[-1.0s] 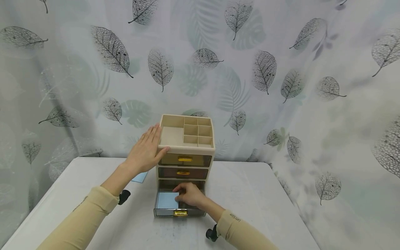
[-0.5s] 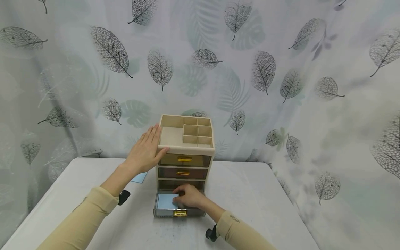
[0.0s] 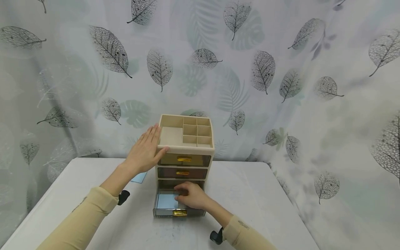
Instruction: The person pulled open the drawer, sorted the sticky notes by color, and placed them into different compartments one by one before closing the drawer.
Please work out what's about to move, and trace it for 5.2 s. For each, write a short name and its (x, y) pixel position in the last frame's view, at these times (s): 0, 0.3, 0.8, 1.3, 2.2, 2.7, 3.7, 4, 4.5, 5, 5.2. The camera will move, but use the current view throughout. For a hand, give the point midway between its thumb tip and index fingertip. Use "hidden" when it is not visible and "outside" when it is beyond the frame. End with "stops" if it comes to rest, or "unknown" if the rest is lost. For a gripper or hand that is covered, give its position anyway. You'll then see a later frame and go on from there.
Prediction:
right hand: (176, 194) (178, 191) (192, 172) (205, 148) (209, 136) unknown

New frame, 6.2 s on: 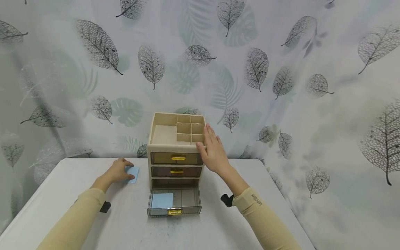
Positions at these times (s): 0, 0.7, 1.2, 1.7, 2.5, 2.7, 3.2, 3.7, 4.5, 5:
light blue sticky note pad: (132, 174) (129, 175) (129, 177) (130, 177) (137, 181) (146, 183) (165, 189) (176, 193) (186, 198) (187, 199)
left hand: (135, 173) (132, 167) (131, 170) (129, 167) (132, 170) (140, 173) (157, 182) (170, 184) (181, 190) (182, 193)

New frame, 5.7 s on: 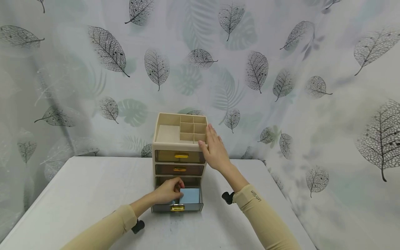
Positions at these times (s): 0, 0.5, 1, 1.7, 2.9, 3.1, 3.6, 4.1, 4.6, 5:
clear gray drawer with gold handle: (177, 203) (177, 203) (177, 203) (177, 203) (178, 200) (178, 200) (178, 200) (178, 200) (178, 197) (179, 193)
left hand: (185, 192) (185, 193) (184, 194) (185, 193) (184, 210) (183, 211) (183, 210) (183, 210) (184, 205) (183, 201)

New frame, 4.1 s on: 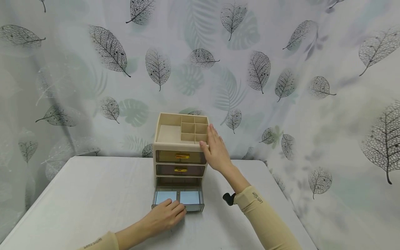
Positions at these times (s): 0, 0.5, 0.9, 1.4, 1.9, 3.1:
clear gray drawer with gold handle: (179, 201) (180, 198) (180, 194) (181, 190) (183, 187) hidden
left hand: (184, 211) (185, 206) (185, 202) (184, 196) (184, 191) unknown

